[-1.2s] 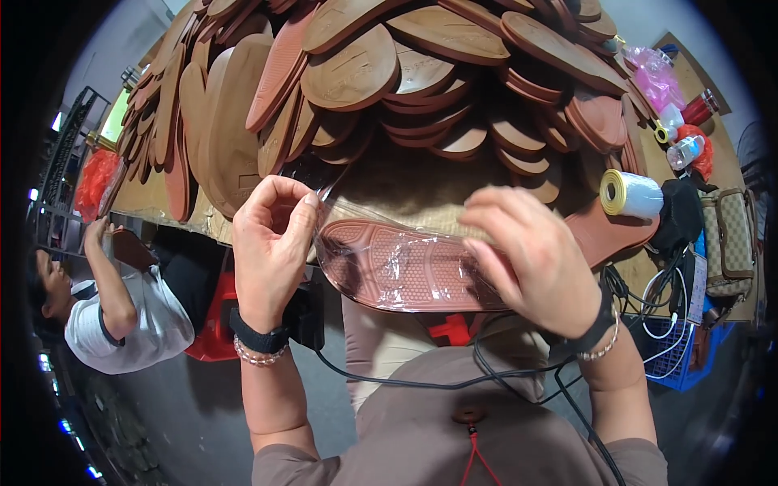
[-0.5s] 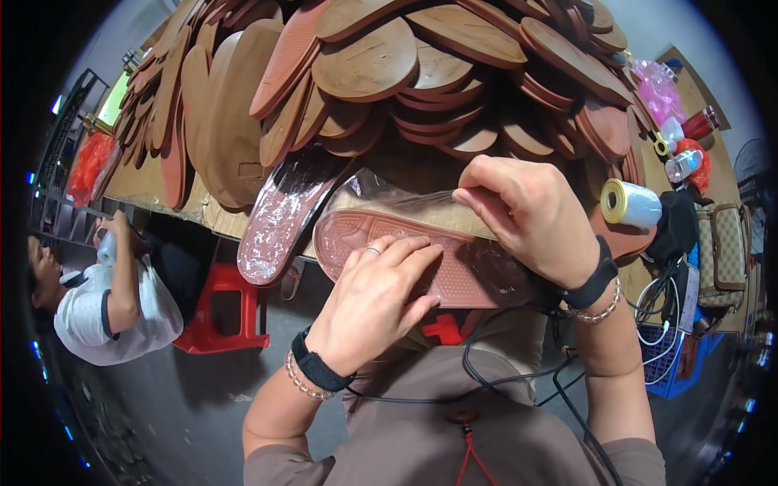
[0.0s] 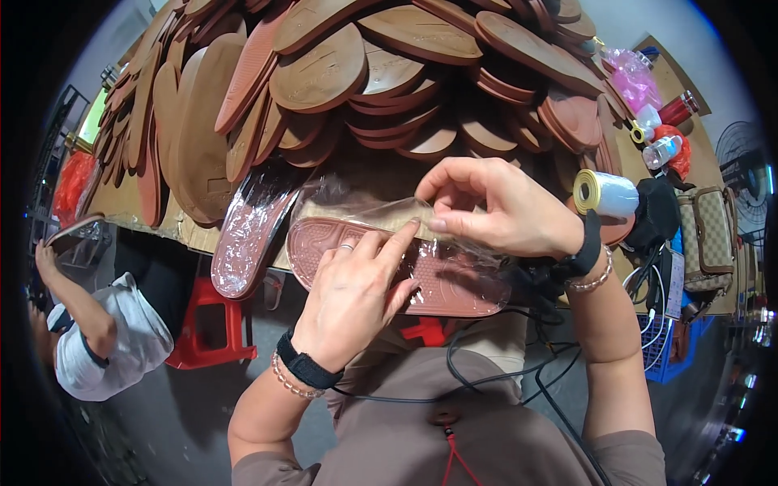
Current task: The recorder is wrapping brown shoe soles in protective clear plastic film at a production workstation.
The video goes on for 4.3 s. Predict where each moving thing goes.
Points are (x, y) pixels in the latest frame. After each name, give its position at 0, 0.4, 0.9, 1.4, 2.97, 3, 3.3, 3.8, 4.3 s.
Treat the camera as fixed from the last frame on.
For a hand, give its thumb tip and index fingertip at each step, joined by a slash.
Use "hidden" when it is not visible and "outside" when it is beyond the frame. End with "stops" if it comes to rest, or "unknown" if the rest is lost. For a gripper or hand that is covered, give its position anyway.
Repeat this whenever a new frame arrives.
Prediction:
clear plastic film sleeve: (399, 231) (405, 237) (399, 240) (400, 213) (403, 253) stops
left hand: (408, 284)/(410, 221) (410, 283)/(407, 219) (405, 282)/(407, 222) (403, 279)/(401, 244) (447, 291)/(473, 255) (447, 291)/(473, 256) (447, 292)/(473, 255) (445, 290)/(476, 255) (439, 292)/(469, 254)
right hand: (431, 214)/(430, 203) (445, 237)/(444, 213) (436, 222)/(446, 209) (451, 190)/(463, 182) (506, 228)/(517, 221) (505, 229)/(516, 221) (509, 240)/(521, 243) (516, 233)/(519, 237) (515, 236)/(512, 241)

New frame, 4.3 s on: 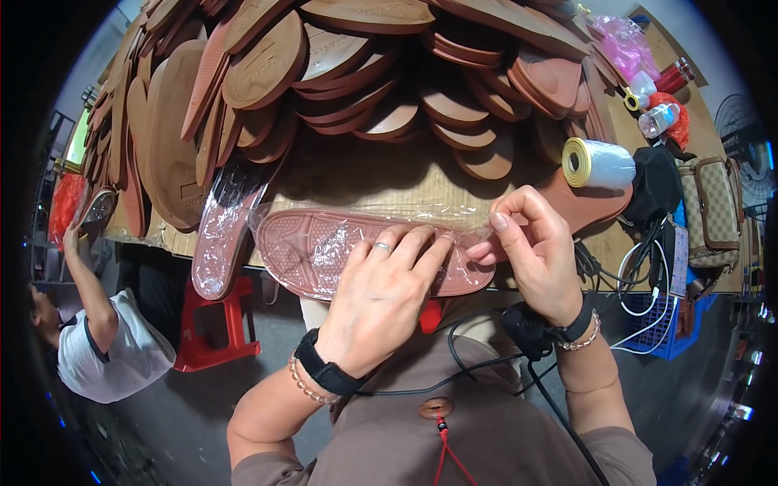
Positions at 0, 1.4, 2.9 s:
reddish-brown treaded shoe sole: (374, 254) (373, 250) (349, 249)
clear plastic film sleeve: (372, 247) (371, 248) (333, 247)
left hand: (416, 280)/(446, 237) (351, 292)/(369, 270) (290, 225)/(276, 188)
right hand: (492, 215)/(491, 221) (456, 309)/(466, 276) (329, 247)/(329, 234)

